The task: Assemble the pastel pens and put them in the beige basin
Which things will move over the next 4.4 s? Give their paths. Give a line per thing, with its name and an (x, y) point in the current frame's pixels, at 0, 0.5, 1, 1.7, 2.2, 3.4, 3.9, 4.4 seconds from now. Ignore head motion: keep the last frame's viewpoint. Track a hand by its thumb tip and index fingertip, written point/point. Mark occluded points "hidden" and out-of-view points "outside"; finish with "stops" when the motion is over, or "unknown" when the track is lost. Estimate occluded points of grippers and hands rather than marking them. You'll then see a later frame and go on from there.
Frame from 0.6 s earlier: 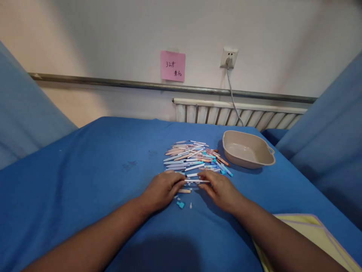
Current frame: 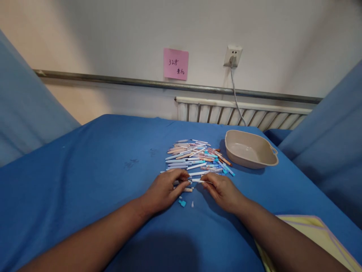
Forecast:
peach pen barrel: (187, 190) (187, 190) (187, 190) (184, 193) (183, 180) (186, 179) (187, 184) (188, 188)
white pen refill: (199, 181) (196, 183) (199, 178) (205, 169) (205, 171) (199, 178) (201, 184) (201, 188)
left hand: (188, 183)/(189, 180) (189, 185)/(191, 183) (174, 169)/(174, 169) (183, 193)/(182, 194) (184, 181)/(182, 183) (182, 179)/(184, 178) (189, 187)/(190, 184) (194, 190)/(194, 189)
right hand: (204, 185)/(201, 184) (204, 186)/(201, 189) (205, 182)/(205, 185) (211, 172)/(209, 177) (210, 176)/(207, 180) (208, 180)/(204, 182) (204, 184)/(200, 179) (206, 180)/(198, 175)

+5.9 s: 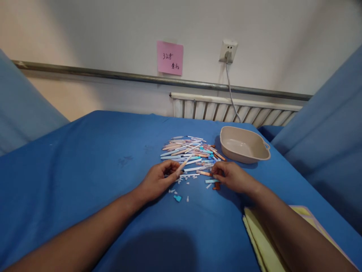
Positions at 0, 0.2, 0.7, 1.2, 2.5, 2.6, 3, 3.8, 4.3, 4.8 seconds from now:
peach pen barrel: (180, 168) (182, 170) (183, 171) (180, 171) (182, 179) (182, 179) (183, 180) (184, 180) (187, 183) (190, 187)
white pen refill: (186, 160) (190, 162) (197, 168) (193, 169) (194, 178) (193, 179) hidden hidden hidden hidden
peach pen upper section: (205, 173) (204, 173) (206, 167) (207, 168) (204, 178) (203, 179) (198, 181) (204, 180) (204, 178) (204, 175)
left hand: (183, 173)/(182, 171) (184, 174)/(184, 174) (180, 175)/(185, 171) (180, 174)/(185, 171) (184, 182)/(190, 180) (185, 183)/(190, 181) (186, 184)/(191, 183) (185, 184)/(190, 181) (189, 189)/(192, 187) (192, 186)/(192, 192)
right hand: (214, 176)/(212, 177) (210, 174)/(209, 172) (207, 170)/(204, 168) (209, 169)/(204, 168) (200, 183)/(199, 180) (200, 181)/(201, 183) (199, 182)/(200, 185) (199, 184)/(201, 182) (197, 182)/(199, 183) (198, 181)/(199, 183)

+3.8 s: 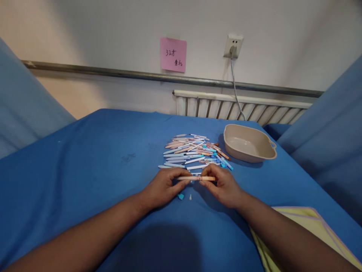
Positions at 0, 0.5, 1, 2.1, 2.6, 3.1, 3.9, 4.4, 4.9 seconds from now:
peach pen barrel: (187, 178) (190, 181) (193, 185) (179, 170) (181, 171) (189, 172) (193, 176) stops
peach pen upper section: (208, 178) (208, 176) (208, 174) (186, 152) (192, 160) (198, 167) (202, 172) stops
orange pen topper: hidden hidden hidden (220, 182) (220, 182) (220, 166) (213, 166) stops
left hand: (188, 182)/(193, 179) (192, 187)/(195, 185) (195, 184)/(195, 191) (182, 168)/(186, 165) (187, 168)/(188, 173) (190, 175)/(189, 175) (193, 180)/(192, 179) stops
right hand: (202, 182)/(204, 180) (200, 181)/(202, 181) (201, 180)/(202, 181) (223, 189)/(220, 182) (224, 188)/(222, 184) (219, 176)/(221, 174) (216, 163)/(216, 161) (216, 163)/(217, 161) (212, 168)/(216, 167)

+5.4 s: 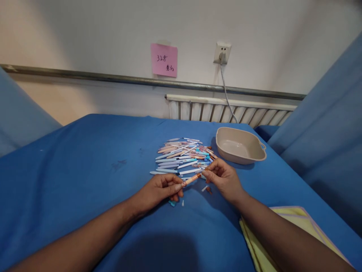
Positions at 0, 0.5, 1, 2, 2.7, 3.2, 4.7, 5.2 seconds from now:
peach pen barrel: (185, 184) (186, 185) (188, 182) (195, 170) (243, 130) (237, 146) (234, 154) (234, 154)
peach pen upper section: (193, 179) (194, 180) (195, 176) (206, 164) (258, 124) (248, 148) (243, 156) (243, 156)
orange pen topper: (204, 173) (204, 173) (204, 168) (212, 159) (262, 121) (251, 151) (250, 157) (250, 157)
left hand: (185, 188)/(185, 188) (186, 189)/(187, 189) (185, 187)/(185, 190) (200, 175)/(196, 179) (242, 132)/(240, 134) (231, 145)/(230, 145) (159, 164)/(160, 162) (166, 180)/(169, 181)
right hand: (203, 173)/(208, 173) (199, 177)/(204, 176) (208, 168)/(204, 164) (217, 158)/(203, 165) (202, 160)/(199, 168) (203, 163)/(197, 165) (208, 159)/(208, 166) (193, 182)/(189, 180)

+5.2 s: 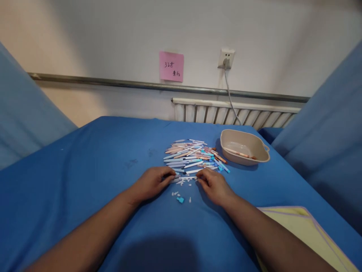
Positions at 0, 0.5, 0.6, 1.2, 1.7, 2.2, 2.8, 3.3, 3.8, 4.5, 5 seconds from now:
pale blue pen barrel: (176, 181) (176, 181) (176, 181) (176, 181) (177, 181) (175, 181) (177, 177) (178, 176) (179, 195) (180, 200) (177, 186)
white pen refill: (188, 178) (188, 180) (188, 180) (192, 181) (192, 175) (198, 171) (197, 171) (197, 171) (195, 180) (195, 185) (185, 170)
left hand: (175, 177)/(177, 179) (174, 182)/(177, 180) (175, 182)/(177, 180) (177, 182)/(179, 181) (177, 182)/(178, 181) (175, 176)/(176, 175) (177, 178)/(180, 176) (178, 178)/(180, 176) (184, 190)/(187, 190) (188, 195)/(190, 193) (183, 185)/(186, 182)
right hand: (199, 180)/(196, 178) (197, 182)/(195, 179) (198, 182)/(196, 181) (204, 184)/(199, 184) (200, 176)/(200, 178) (204, 167)/(205, 170) (206, 166)/(206, 170) (205, 167)/(206, 171) (200, 171)/(201, 175) (191, 182)/(193, 188) (218, 203)/(221, 198)

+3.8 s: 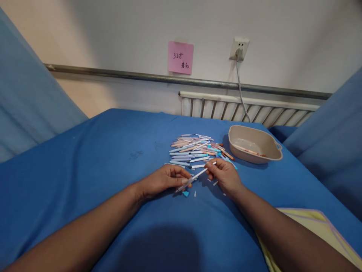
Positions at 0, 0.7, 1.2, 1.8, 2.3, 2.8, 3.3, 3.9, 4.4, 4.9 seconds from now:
pale blue pen barrel: (184, 186) (185, 191) (183, 177) (179, 168) (177, 168) (180, 170) (185, 172) stops
white pen refill: (200, 173) (200, 178) (191, 163) (184, 152) (183, 152) (187, 158) (196, 165) (196, 169) stops
light blue pen upper section: hidden hidden (218, 172) (218, 172) (218, 172) (213, 168) (212, 158) (213, 160) (209, 163) (208, 164)
turquoise pen topper: (186, 193) (186, 193) (186, 193) (186, 193) (187, 181) stops
red-brown pen topper: hidden hidden (221, 184) hidden hidden (208, 172) (208, 172) (208, 172) hidden hidden
left hand: (190, 182)/(193, 182) (193, 187)/(195, 186) (188, 176)/(191, 174) (185, 166)/(185, 161) (184, 164)/(185, 160) (184, 167)/(187, 166) (189, 174)/(193, 174) (191, 177)/(194, 175) stops
right hand: (206, 163)/(207, 168) (197, 174)/(198, 181) (224, 197)/(227, 193) (198, 187)/(197, 183) (197, 181)/(193, 180) (216, 171)/(212, 166) (214, 155)/(215, 154) (215, 158)/(215, 156) (209, 162)/(211, 160) (209, 164)/(211, 160)

